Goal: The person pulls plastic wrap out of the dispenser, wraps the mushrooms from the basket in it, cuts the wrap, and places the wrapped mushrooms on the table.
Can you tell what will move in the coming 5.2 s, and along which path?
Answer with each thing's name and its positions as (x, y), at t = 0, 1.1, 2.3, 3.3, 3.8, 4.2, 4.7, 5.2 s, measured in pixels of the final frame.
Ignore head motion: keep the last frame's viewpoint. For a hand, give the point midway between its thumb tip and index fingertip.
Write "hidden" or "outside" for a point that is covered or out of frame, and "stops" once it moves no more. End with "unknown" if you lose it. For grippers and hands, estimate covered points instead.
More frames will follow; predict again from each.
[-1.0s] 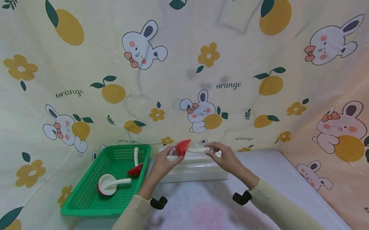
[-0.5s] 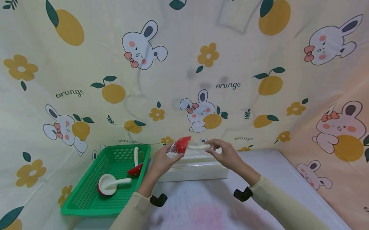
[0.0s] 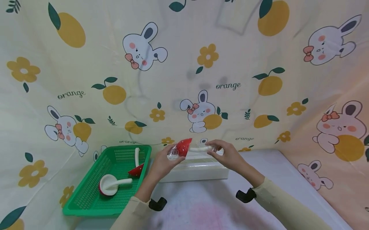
red and white toy mushroom: (187, 148) (191, 176) (196, 182) (197, 182) (199, 180) (193, 173) stops
clear plastic wrap sheet: (194, 150) (195, 174) (197, 183) (197, 183) (197, 182) (201, 182) stops
left hand: (184, 151) (186, 180) (190, 188) (191, 187) (190, 185) (190, 175) (208, 165) (219, 162)
right hand: (210, 149) (212, 179) (212, 189) (226, 165) (223, 164) stops

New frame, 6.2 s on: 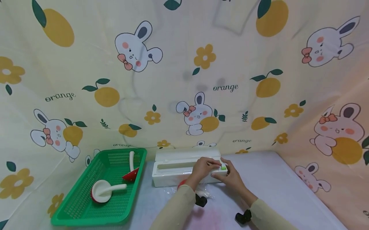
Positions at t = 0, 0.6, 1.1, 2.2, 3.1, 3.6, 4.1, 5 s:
small green cutter slider: (223, 167) (223, 168) (224, 168) (215, 169) (196, 169) (190, 171) (171, 172) (159, 173)
left hand: (223, 166) (226, 168) (226, 168) (216, 170) (198, 171) (192, 172) (174, 173) (160, 174)

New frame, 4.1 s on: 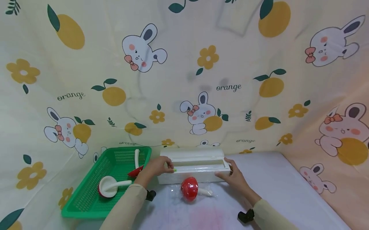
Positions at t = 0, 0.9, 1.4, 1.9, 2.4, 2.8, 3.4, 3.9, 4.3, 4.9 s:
small green cutter slider: (174, 170) (163, 171) (160, 171) stops
left hand: (177, 171) (164, 172) (161, 172) (172, 174) (174, 174) (179, 181) (183, 192) (187, 191) (188, 188) (190, 181)
right hand: (224, 165) (224, 165) (224, 165) (223, 167) (220, 172) (222, 179) (223, 190) (214, 186) (210, 191) (208, 191)

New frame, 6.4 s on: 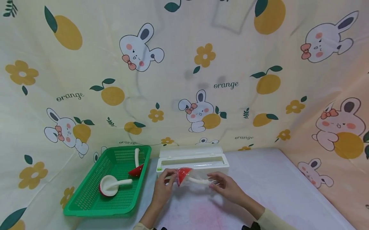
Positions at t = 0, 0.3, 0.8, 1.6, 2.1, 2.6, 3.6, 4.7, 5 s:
red and white toy mushroom: (189, 178) (188, 179) (189, 182) (189, 185) (190, 184) (191, 184) (193, 183) (195, 191) (200, 197)
clear plastic wrap sheet: (193, 178) (193, 179) (193, 182) (193, 186) (194, 185) (195, 186) (197, 185) (199, 193) (204, 199)
left hand: (181, 173) (182, 173) (181, 174) (183, 175) (186, 175) (186, 176) (187, 179) (196, 183) (200, 187)
right hand: (212, 181) (214, 182) (213, 180) (209, 185) (210, 182) (209, 184) (211, 184) (212, 191) (218, 198)

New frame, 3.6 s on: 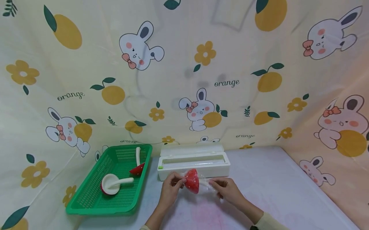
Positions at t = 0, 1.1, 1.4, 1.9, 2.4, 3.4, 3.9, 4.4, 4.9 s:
red and white toy mushroom: (194, 181) (196, 189) (202, 195) (216, 185) (234, 160) (238, 155) (238, 156) (238, 157) (244, 156)
clear plastic wrap sheet: (198, 183) (200, 191) (206, 197) (220, 187) (237, 162) (240, 158) (240, 159) (239, 160) (244, 157)
left hand: (188, 178) (196, 182) (201, 185) (184, 168) (172, 163) (171, 167) stops
right hand: (212, 182) (213, 190) (219, 197) (233, 187) (250, 167) (252, 160) (250, 163) (250, 164) (236, 156)

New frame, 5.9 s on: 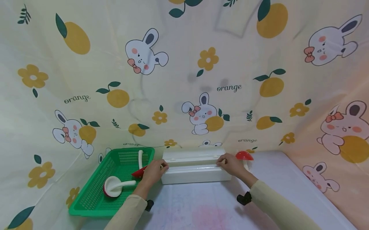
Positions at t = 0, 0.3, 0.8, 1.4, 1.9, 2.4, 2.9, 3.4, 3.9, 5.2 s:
clear plastic wrap sheet: (193, 165) (193, 164) (193, 162) (194, 160) (194, 158) (194, 156) (193, 154) (193, 152) (194, 150) (193, 144)
left hand: (172, 168) (172, 167) (171, 163) (171, 157) (170, 154) (170, 150) (168, 145) (168, 142) (168, 137) (165, 128)
right hand: (220, 164) (222, 162) (223, 157) (224, 153) (225, 149) (225, 146) (226, 142) (226, 138) (226, 134) (228, 123)

